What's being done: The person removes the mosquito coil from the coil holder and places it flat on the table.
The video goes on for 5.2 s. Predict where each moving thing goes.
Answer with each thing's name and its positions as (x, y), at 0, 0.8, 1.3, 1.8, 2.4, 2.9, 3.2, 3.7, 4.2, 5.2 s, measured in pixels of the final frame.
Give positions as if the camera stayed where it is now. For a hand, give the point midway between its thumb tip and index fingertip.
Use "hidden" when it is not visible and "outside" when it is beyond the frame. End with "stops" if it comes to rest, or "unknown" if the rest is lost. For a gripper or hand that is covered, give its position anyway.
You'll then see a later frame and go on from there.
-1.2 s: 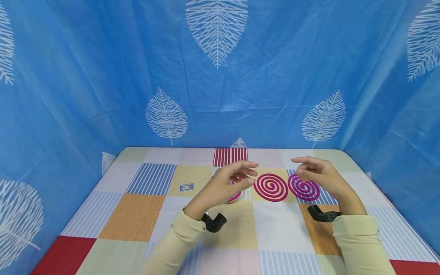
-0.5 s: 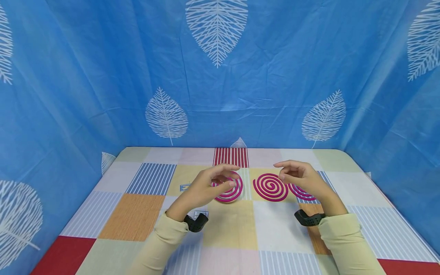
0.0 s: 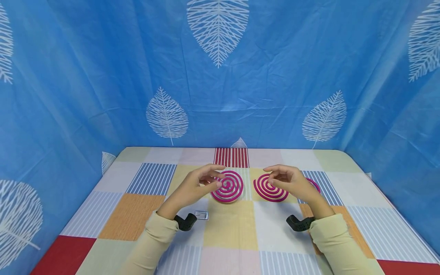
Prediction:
pink spiral mosquito coil: (227, 186) (227, 186) (227, 186) (227, 186) (227, 186) (226, 186) (225, 186) (226, 184) (225, 181) (229, 172)
left hand: (225, 177) (213, 177) (211, 182) (211, 185) (211, 186) (210, 190) (211, 190) (213, 188) (212, 183) (215, 173)
right hand: (268, 178) (256, 184) (249, 185) (243, 183) (241, 184) (241, 185) (241, 186) (241, 185) (242, 181) (245, 173)

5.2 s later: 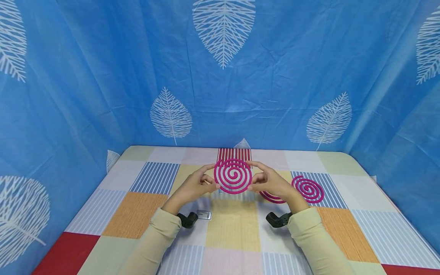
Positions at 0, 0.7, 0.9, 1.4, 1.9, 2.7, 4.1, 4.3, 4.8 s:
pink spiral mosquito coil: (233, 176) (240, 177) (244, 179) (250, 185) (261, 193) (275, 204) (283, 221) (283, 221) (284, 224)
left hand: (219, 175) (225, 175) (229, 177) (237, 183) (247, 191) (261, 201) (268, 216) (268, 218) (267, 221)
right hand: (248, 175) (256, 176) (259, 178) (268, 184) (276, 191) (290, 201) (296, 213) stops

